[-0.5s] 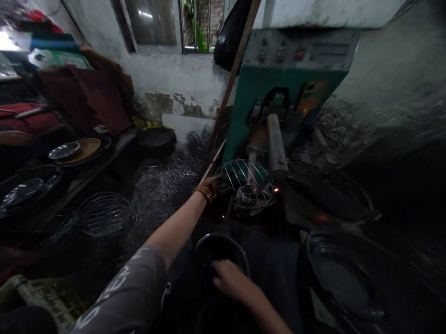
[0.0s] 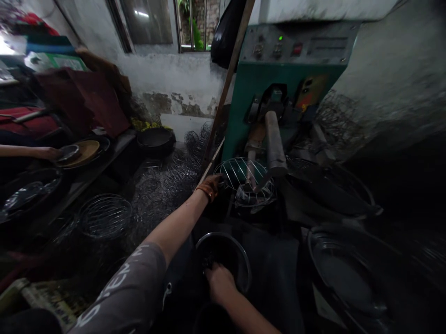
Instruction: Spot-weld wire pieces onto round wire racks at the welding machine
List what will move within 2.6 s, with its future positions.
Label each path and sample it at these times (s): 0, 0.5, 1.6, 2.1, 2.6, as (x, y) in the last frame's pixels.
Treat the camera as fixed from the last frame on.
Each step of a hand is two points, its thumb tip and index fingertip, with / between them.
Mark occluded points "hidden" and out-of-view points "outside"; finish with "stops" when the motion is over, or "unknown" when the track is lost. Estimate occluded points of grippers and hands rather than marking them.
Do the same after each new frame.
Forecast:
right hand: (211, 286)/(205, 280) (239, 229)/(242, 230) (249, 206)/(251, 211) (251, 206)/(253, 210) (256, 197)/(255, 201)

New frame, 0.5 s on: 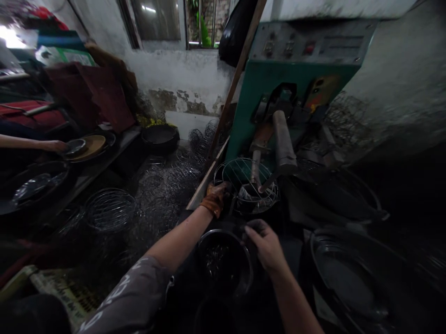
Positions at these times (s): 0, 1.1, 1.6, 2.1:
right hand: (243, 226)/(246, 228) (254, 205)/(255, 210) (255, 204)/(257, 209) (260, 196)/(259, 200)

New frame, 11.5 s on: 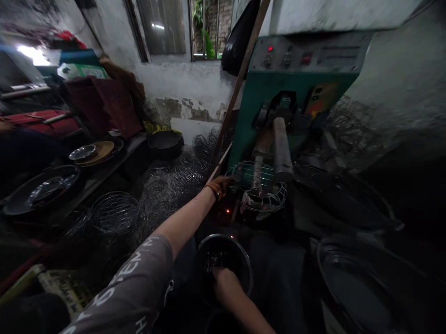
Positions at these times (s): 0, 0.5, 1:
right hand: (213, 285)/(207, 279) (209, 319)/(210, 308) (262, 212)/(264, 216)

